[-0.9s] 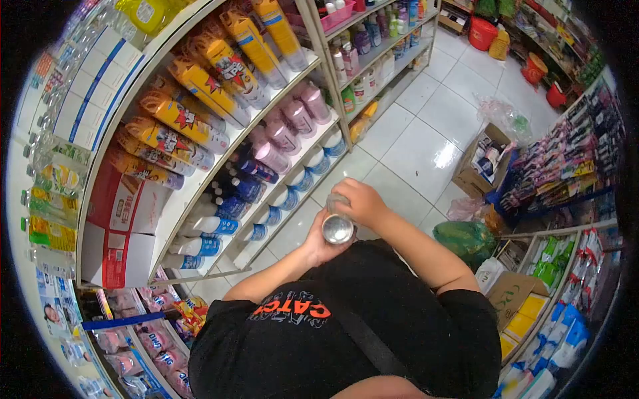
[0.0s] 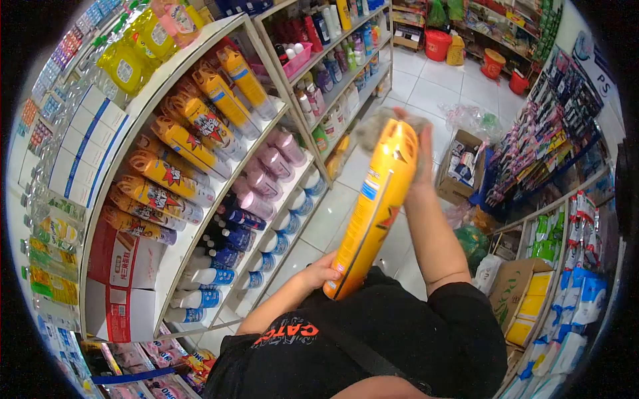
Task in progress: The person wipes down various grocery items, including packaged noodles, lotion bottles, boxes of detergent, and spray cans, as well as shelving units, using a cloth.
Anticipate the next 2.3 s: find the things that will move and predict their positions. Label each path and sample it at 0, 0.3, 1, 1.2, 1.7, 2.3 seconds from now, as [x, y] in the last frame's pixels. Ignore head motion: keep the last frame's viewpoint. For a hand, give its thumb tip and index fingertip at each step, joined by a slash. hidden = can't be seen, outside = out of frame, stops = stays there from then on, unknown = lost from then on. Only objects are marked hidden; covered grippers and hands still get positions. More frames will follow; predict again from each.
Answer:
yellow aerosol spray can: [370, 211] [374, 215] [309, 223] [342, 233] [191, 268] [133, 249]
grey cleaning cloth: [377, 128] [422, 146] [357, 213] [345, 224] [323, 245] [296, 249]
left hand: [337, 275]/[361, 255] [341, 274]/[347, 245] [329, 283]/[295, 252] [326, 282]/[298, 253] [188, 265]/[172, 266] [161, 253]/[150, 254]
right hand: [430, 123]/[393, 113] [422, 145]/[408, 134] [325, 245]/[315, 243] [313, 246]/[309, 242] [319, 225]/[318, 230] [291, 233]/[293, 237]

